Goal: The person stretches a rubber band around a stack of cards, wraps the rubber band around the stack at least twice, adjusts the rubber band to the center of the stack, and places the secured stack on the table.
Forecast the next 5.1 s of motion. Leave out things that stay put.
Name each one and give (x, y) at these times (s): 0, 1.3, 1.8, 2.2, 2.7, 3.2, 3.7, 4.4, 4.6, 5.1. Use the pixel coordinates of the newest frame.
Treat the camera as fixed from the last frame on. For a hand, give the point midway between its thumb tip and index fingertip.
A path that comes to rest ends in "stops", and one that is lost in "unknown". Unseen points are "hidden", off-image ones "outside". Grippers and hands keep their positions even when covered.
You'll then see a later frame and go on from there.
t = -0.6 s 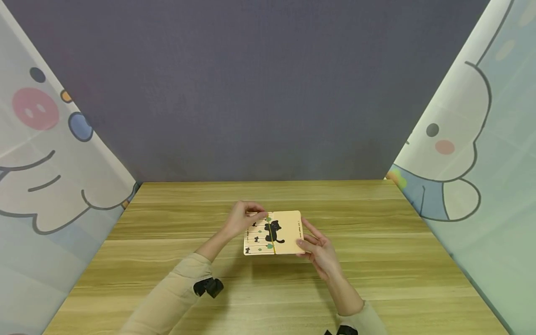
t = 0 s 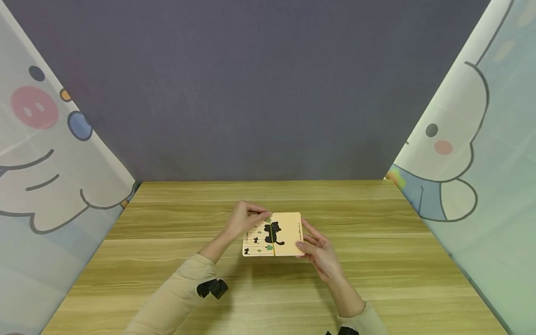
rubber-banded stack of cream cards with black cat print: (273, 234) (274, 235) (278, 235) (282, 230) (287, 221) (283, 221) (279, 219) stops
left hand: (270, 218) (274, 218) (269, 209) (261, 213) (260, 224) (259, 229) stops
right hand: (300, 236) (301, 237) (305, 237) (309, 233) (314, 225) (308, 223) (301, 220) (297, 221) stops

